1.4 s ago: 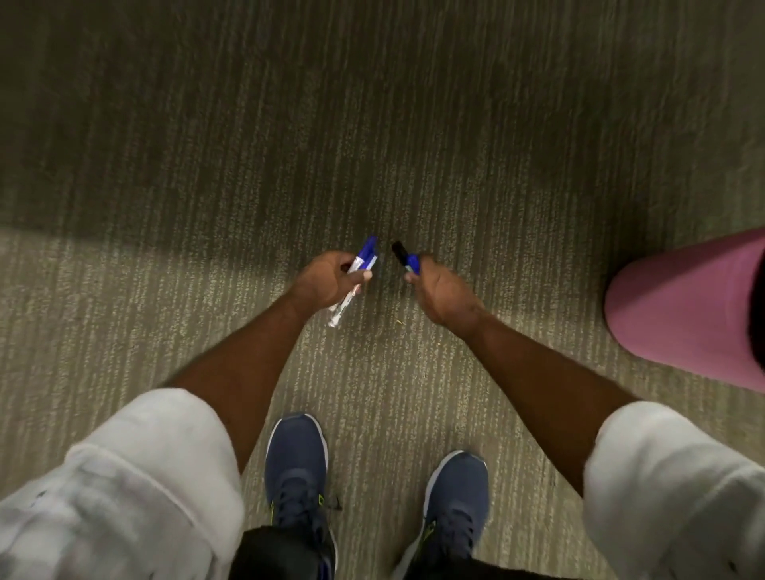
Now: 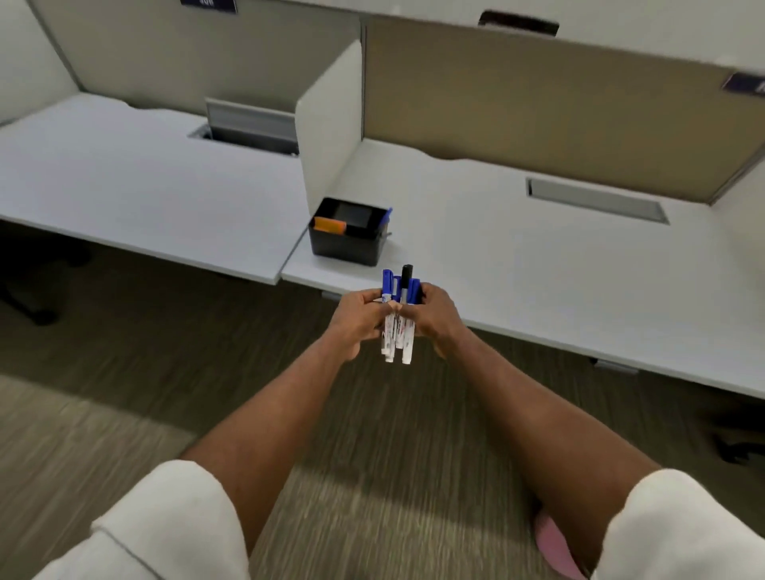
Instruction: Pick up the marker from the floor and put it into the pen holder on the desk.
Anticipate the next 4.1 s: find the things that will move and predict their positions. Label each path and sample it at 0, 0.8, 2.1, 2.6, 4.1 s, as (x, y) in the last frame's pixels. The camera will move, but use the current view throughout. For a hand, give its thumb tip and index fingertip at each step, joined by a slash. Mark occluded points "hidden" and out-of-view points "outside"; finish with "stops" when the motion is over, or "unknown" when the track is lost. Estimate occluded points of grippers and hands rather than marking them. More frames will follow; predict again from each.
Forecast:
pair of blue-capped white markers: (390, 313) (353, 168) (380, 152) (382, 179) (378, 199)
pair of black- and blue-capped markers: (408, 313) (373, 167) (394, 154) (395, 180) (386, 196)
left hand: (395, 308)/(397, 298) (358, 158)/(357, 143) (382, 154)/(382, 147) (385, 181)/(384, 173) (383, 205)/(379, 192)
right hand: (395, 304)/(402, 295) (366, 162)/(371, 148) (389, 157)/(392, 150) (387, 182)/(392, 178) (384, 201)/(385, 192)

